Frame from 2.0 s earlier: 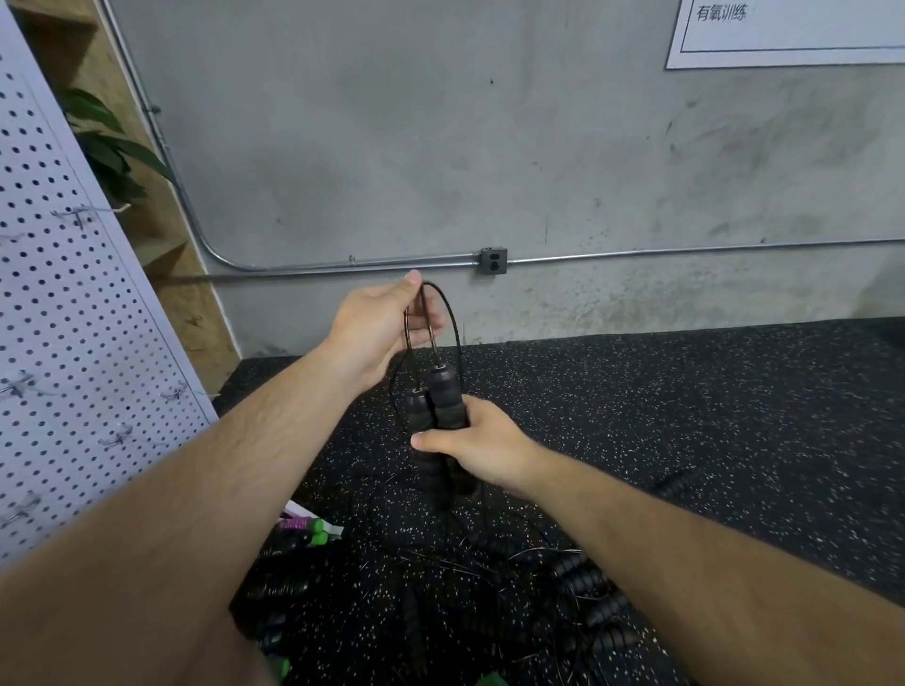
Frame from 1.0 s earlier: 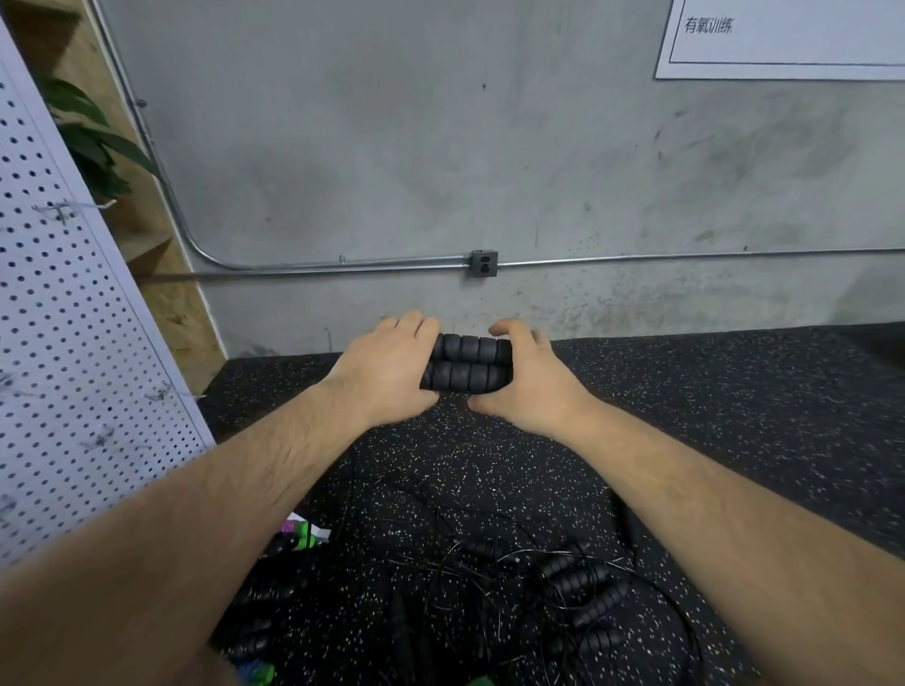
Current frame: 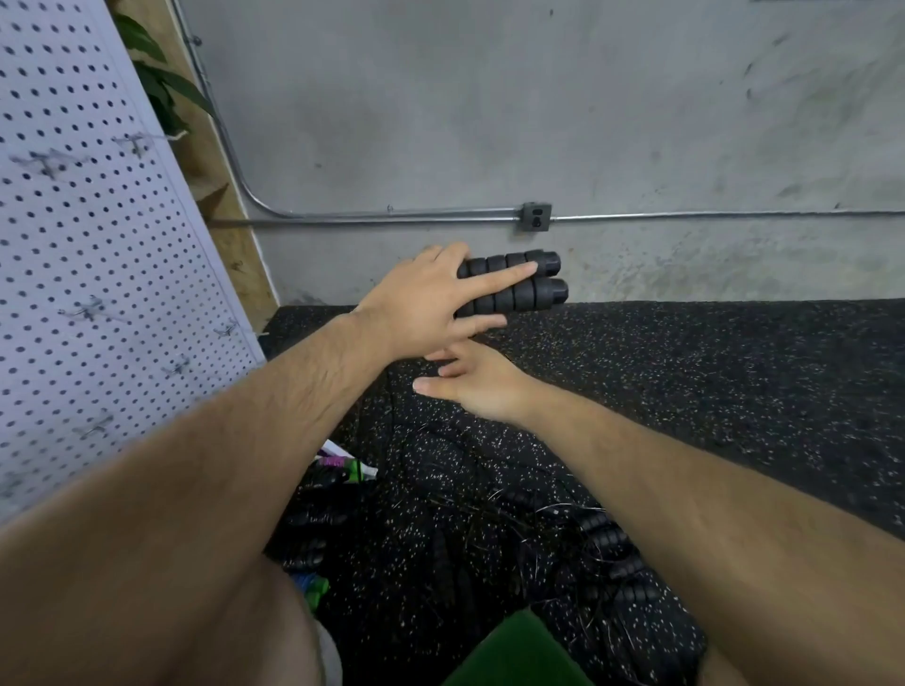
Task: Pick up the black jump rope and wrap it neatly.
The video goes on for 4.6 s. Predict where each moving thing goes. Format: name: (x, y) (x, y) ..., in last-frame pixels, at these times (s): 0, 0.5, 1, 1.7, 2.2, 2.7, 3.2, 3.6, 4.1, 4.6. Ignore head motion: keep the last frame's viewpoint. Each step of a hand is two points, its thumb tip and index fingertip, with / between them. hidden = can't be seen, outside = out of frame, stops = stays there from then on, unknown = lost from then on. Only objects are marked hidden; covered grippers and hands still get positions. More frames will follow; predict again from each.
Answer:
black jump rope with foam handles: (506, 284) (459, 276) (447, 303) (483, 324) (502, 346) (532, 308) (476, 301) (524, 356) (526, 302) (495, 332)
left hand: (502, 313)/(527, 258) (460, 303)/(476, 243) (442, 331)/(474, 272) (475, 350)/(474, 270) (495, 370)/(497, 311) (528, 338)/(519, 272) (466, 329)/(455, 276) (516, 381)/(522, 323) (521, 335)/(505, 272) (487, 359)/(484, 304)
right hand: (415, 381)/(428, 349) (367, 374)/(362, 393) (490, 331)/(490, 353) (522, 326)/(537, 323) (576, 283)/(563, 287) (546, 321)/(539, 328) (513, 350)/(529, 380) (567, 296)/(564, 297) (523, 342)/(513, 374) (544, 315)/(551, 336)

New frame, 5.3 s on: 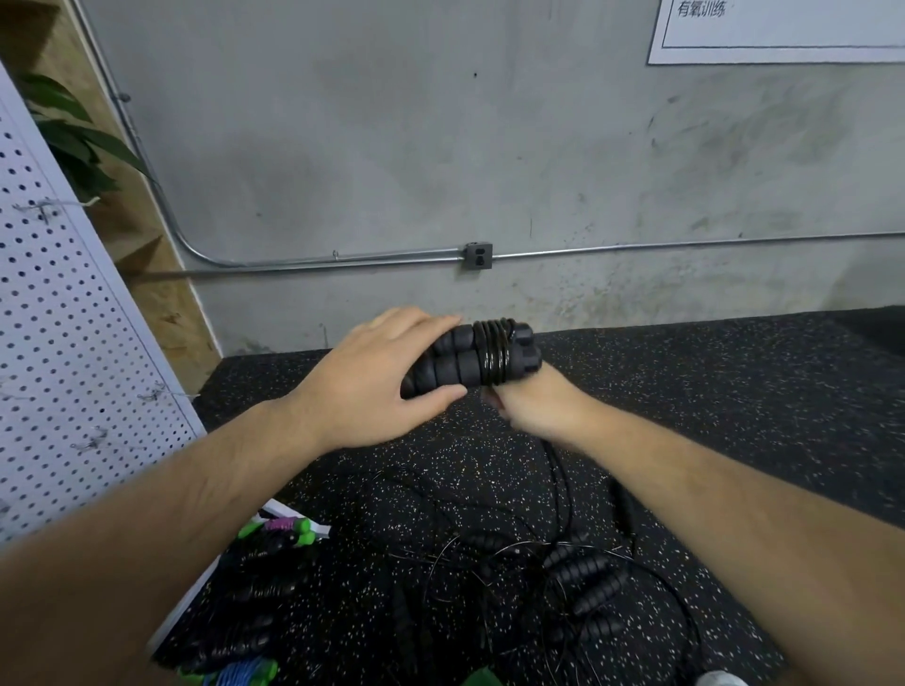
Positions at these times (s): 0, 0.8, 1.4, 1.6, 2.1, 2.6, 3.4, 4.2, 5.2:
black jump rope with foam handles: (471, 355) (473, 409) (464, 346) (444, 343) (478, 417) (501, 353) (494, 421) (476, 349) (458, 293)
left hand: (457, 386)/(453, 315) (459, 438)/(480, 372) (447, 385)/(445, 311) (425, 378)/(430, 310) (450, 437)/(473, 376) (476, 392)/(472, 314) (463, 443)/(486, 379) (429, 373)/(439, 328) (456, 334)/(445, 313)
right hand: (480, 379)/(482, 407) (490, 354)/(494, 356) (450, 405)/(451, 432) (442, 410)/(448, 437) (494, 341)/(494, 349) (490, 390)/(488, 412) (516, 325)/(519, 329) (444, 421)/(452, 453) (468, 354)/(459, 370)

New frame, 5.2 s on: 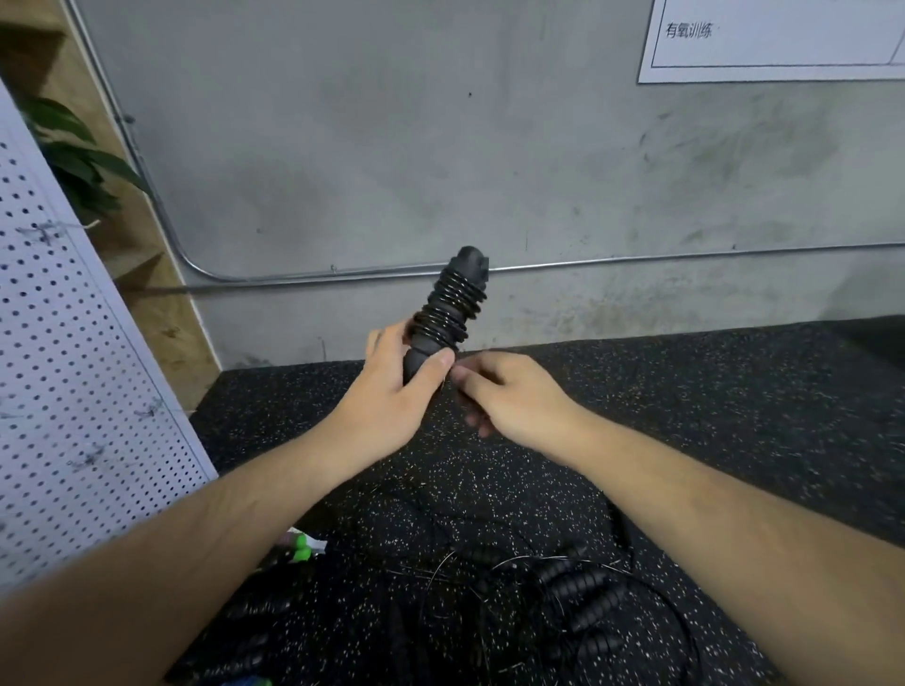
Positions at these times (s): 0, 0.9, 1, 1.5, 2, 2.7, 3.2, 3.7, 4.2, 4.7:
black jump rope with foam handles: (447, 311) (434, 311) (433, 312) (427, 305) (436, 309) (429, 313) (440, 308) (433, 313) (431, 348) (468, 396)
left hand: (444, 352)/(434, 331) (429, 334)/(427, 282) (427, 330)/(424, 280) (412, 317)/(412, 272) (419, 319)/(421, 277) (410, 319)/(417, 282) (425, 323)/(433, 286) (422, 330)/(429, 292) (438, 351)/(439, 318) (448, 363)/(456, 349)
right hand: (457, 371)/(448, 387) (441, 343)/(452, 282) (448, 338)/(452, 280) (475, 357)/(457, 321) (474, 368)/(466, 339) (462, 361)/(449, 340) (444, 351)/(437, 338) (451, 362)/(449, 344) (446, 353)/(435, 332) (457, 349)/(463, 355)

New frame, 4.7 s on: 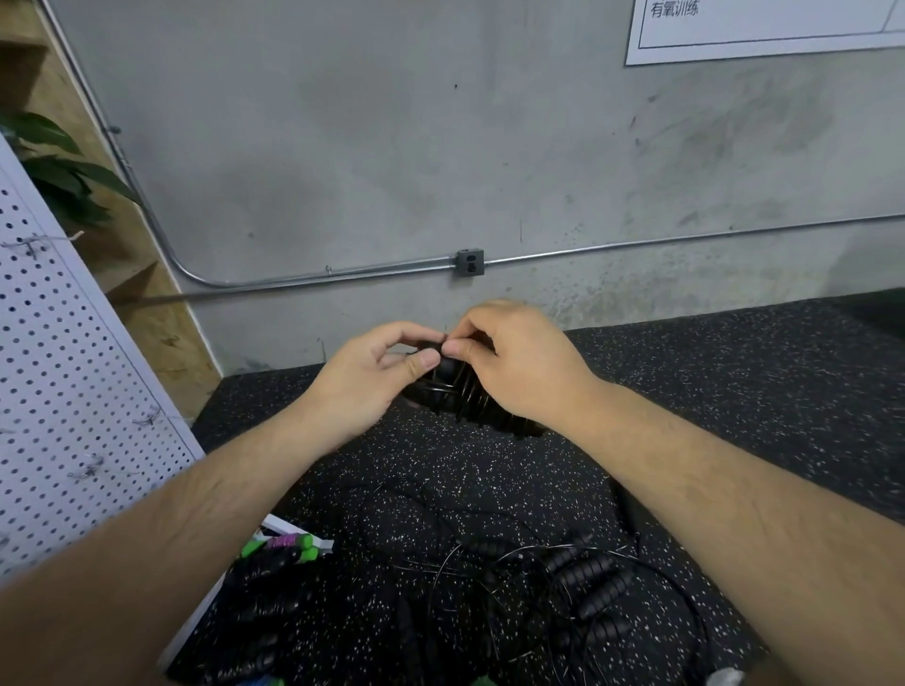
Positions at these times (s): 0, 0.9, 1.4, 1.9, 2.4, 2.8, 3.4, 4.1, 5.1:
black jump rope with foam handles: (460, 389) (408, 373) (331, 393) (254, 507) (248, 613) (301, 596) (277, 596) hidden hidden
black jump rope with foam handles: hidden hidden hidden hidden hidden hidden (443, 596) (455, 523) (430, 468)
left hand: (438, 357)/(445, 342) (377, 343)/(387, 341) (320, 420)/(331, 356) (206, 534)/(224, 484) (229, 635)/(235, 592) (291, 599)/(291, 574) (444, 600)/(446, 584) (421, 522)/(438, 520) (439, 350)/(452, 364)
right hand: (446, 342)/(452, 349) (401, 402)/(393, 340) (329, 424)/(329, 357) (268, 535)/(263, 479) (253, 625)/(255, 575) (298, 605)/(301, 572) (451, 600)/(452, 576) (482, 517)/(486, 520) (451, 415)/(446, 400)

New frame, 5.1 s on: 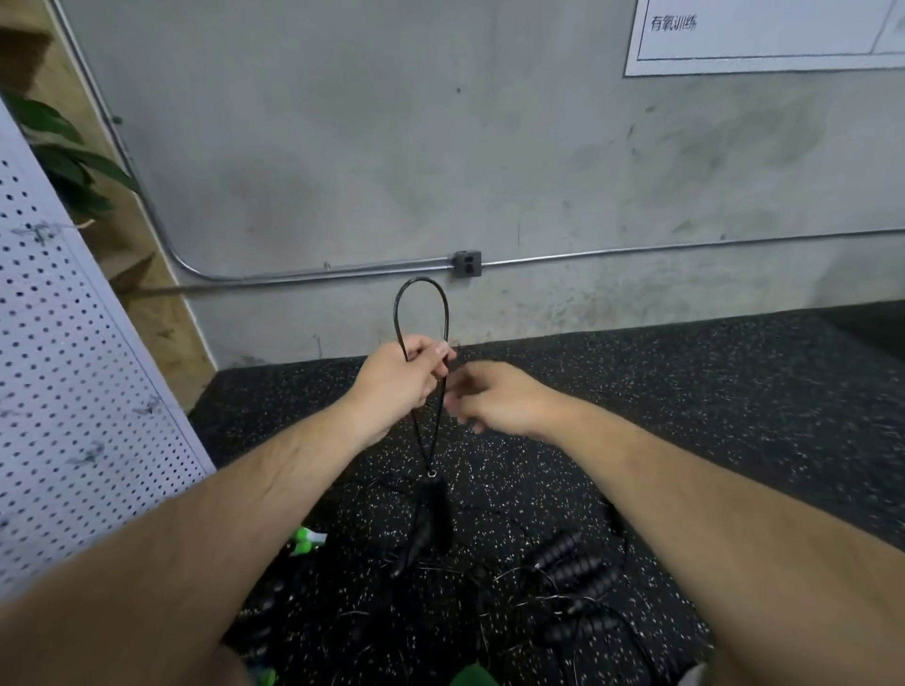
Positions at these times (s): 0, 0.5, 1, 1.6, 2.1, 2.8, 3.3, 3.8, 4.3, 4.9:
black jump rope with foam handles: (428, 460) (415, 453) (416, 447) (420, 432) (430, 441) (416, 448) (437, 449) (442, 449) (432, 445) (419, 456)
left hand: (439, 346)/(451, 360) (436, 364)/(443, 364) (442, 339)/(454, 344) (450, 361)/(458, 371) (458, 399)/(460, 402) (436, 341)/(448, 351) (451, 379)/(457, 391) (462, 368)/(467, 388) (456, 355)/(459, 381) (447, 367)/(449, 392)
right hand: (450, 409)/(445, 394) (450, 343)/(450, 355) (437, 416)/(432, 414) (459, 344)/(454, 329) (470, 302)/(463, 320) (423, 413)/(428, 414) (515, 287)/(508, 299) (499, 295)/(495, 310) (449, 355)/(448, 369) (515, 288)/(507, 301)

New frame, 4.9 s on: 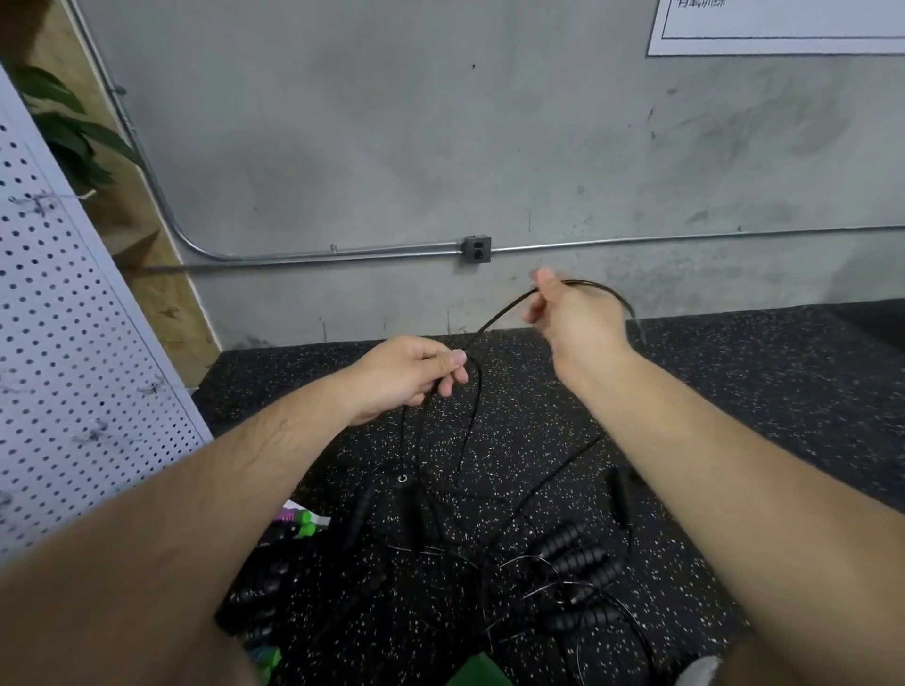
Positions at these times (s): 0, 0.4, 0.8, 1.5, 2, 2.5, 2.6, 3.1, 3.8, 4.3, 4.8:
black jump rope with foam handles: (431, 446) (430, 447) (426, 447) (433, 445) (420, 448) (446, 453) (450, 454) (434, 444) (446, 465) (462, 428) (445, 428)
left hand: (462, 355)/(463, 381) (461, 354)/(463, 378) (458, 351)/(461, 378) (461, 351)/(465, 376) (455, 349)/(463, 371) (464, 343)/(472, 366) (467, 344)/(474, 368) (464, 341)/(473, 364) (467, 315)/(478, 337) (474, 357)/(471, 376) (463, 347)/(476, 365)
right hand: (536, 273)/(528, 288) (550, 261)/(540, 277) (557, 261)/(547, 273) (514, 285)/(505, 301) (532, 269)/(521, 280) (479, 308)/(478, 326) (485, 298)/(484, 318) (523, 250)/(517, 266) (424, 431)/(443, 417) (461, 326)/(464, 347) (474, 334)/(471, 341)

